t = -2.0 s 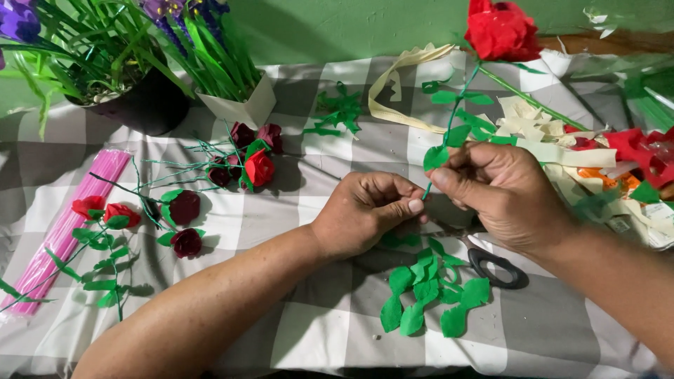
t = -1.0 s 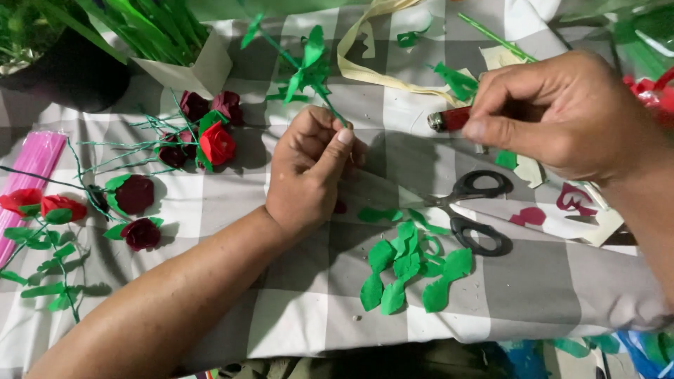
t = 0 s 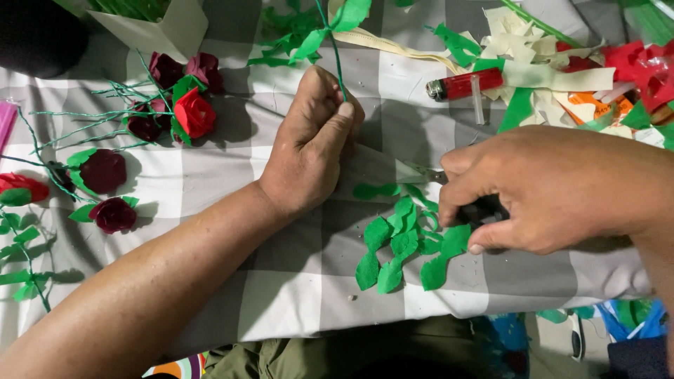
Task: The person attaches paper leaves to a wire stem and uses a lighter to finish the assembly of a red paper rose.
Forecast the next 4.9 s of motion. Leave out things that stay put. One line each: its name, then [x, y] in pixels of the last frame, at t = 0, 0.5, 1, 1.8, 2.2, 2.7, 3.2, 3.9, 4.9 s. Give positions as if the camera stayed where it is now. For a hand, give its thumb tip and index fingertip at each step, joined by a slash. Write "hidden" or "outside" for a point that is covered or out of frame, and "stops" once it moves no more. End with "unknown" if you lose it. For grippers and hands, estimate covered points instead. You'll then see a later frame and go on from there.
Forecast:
red paper rose on a leafy wire stem: [329, 29] outside [272, 19] [226, 15] [224, 8] [229, 9] [243, 20] [212, 26] [220, 178]
green paper double-leaf cutout: [444, 256] [425, 187] [403, 139] [395, 131] [406, 143] [402, 158] [405, 155] [399, 140] [390, 125]
left hand: [348, 106]/[337, 113] [383, 140]/[389, 117] [392, 134]/[377, 146] [386, 126]/[365, 147] [380, 128]/[370, 151] [389, 136]/[376, 156] [406, 155]/[393, 152] [397, 142]/[383, 150] [408, 152]/[386, 152]
right hand: [473, 252]/[452, 231] [456, 193]/[478, 197] [431, 166]/[453, 171] [449, 150]/[436, 150] [456, 146]/[459, 165] [441, 162]/[440, 159] [413, 156]/[420, 157] [439, 154]/[412, 143] [427, 125]/[424, 132]

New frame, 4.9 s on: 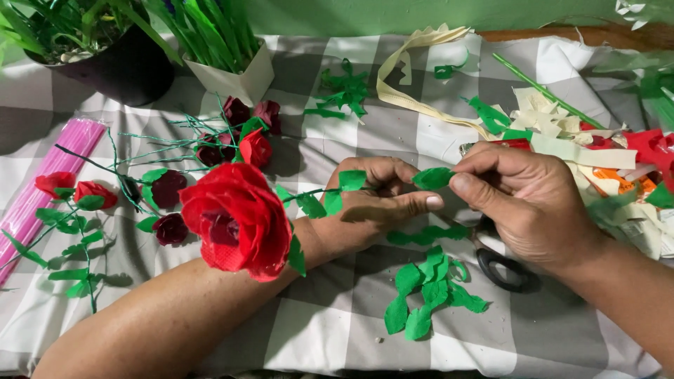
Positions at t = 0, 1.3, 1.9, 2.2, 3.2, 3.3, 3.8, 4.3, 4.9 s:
red paper rose on a leafy wire stem: [276, 205] [298, 205] [238, 119] [231, 119] [230, 115] [228, 115] [232, 111] [236, 108] [237, 108]
green paper double-leaf cutout: [433, 179] [434, 185] [411, 159] [404, 151] [397, 149] [396, 150] [398, 148] [405, 156] [404, 157]
black-handled scissors: [487, 248] [487, 248] [487, 248] [476, 244] [473, 224] [467, 223] [478, 221] [445, 207] [447, 205]
narrow green paper scrap: [445, 233] [445, 233] [445, 233] [445, 233] [448, 178] [436, 185] [407, 215] stops
left hand: [438, 201]/[418, 199] [436, 194]/[418, 205] [407, 167]/[395, 177] [399, 158]/[384, 163] [395, 155]/[378, 164] [394, 154]/[378, 163] [394, 154]/[381, 166] [402, 162]/[390, 172] [401, 163]/[392, 175]
right hand: [456, 181]/[453, 187] [442, 189]/[439, 197] [505, 245]/[505, 219] [504, 279]/[495, 237] [489, 241]/[472, 224] [487, 236]/[462, 213] [524, 241]/[451, 199] [461, 225]/[435, 194] [464, 225]/[436, 189]

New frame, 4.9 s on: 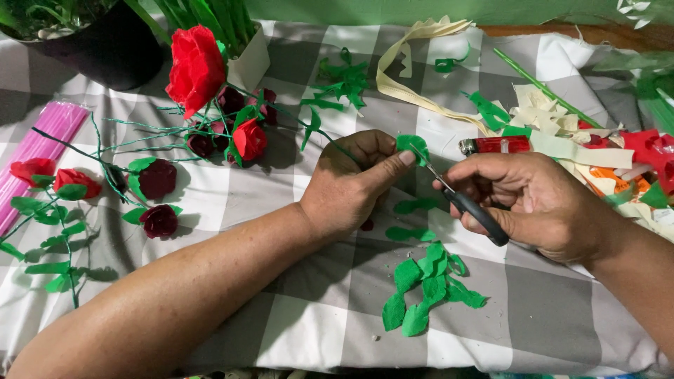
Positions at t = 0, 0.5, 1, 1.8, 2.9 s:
red paper rose on a leafy wire stem: [240, 91] [239, 93] [238, 93] [250, 89] [266, 74]
green paper double-leaf cutout: [413, 147] [412, 149] [412, 150] [422, 163] [433, 176]
black-handled scissors: [459, 196] [460, 198] [459, 198] [474, 229] [474, 229]
left hand: [409, 153]/[400, 166] [410, 155]/[400, 167] [410, 155]/[398, 166] [421, 170]/[399, 180] [424, 167]/[388, 179]
right hand: [472, 218]/[442, 182] [463, 222]/[438, 192] [458, 226]/[438, 194] [473, 184]/[468, 173] [493, 193]/[479, 192]

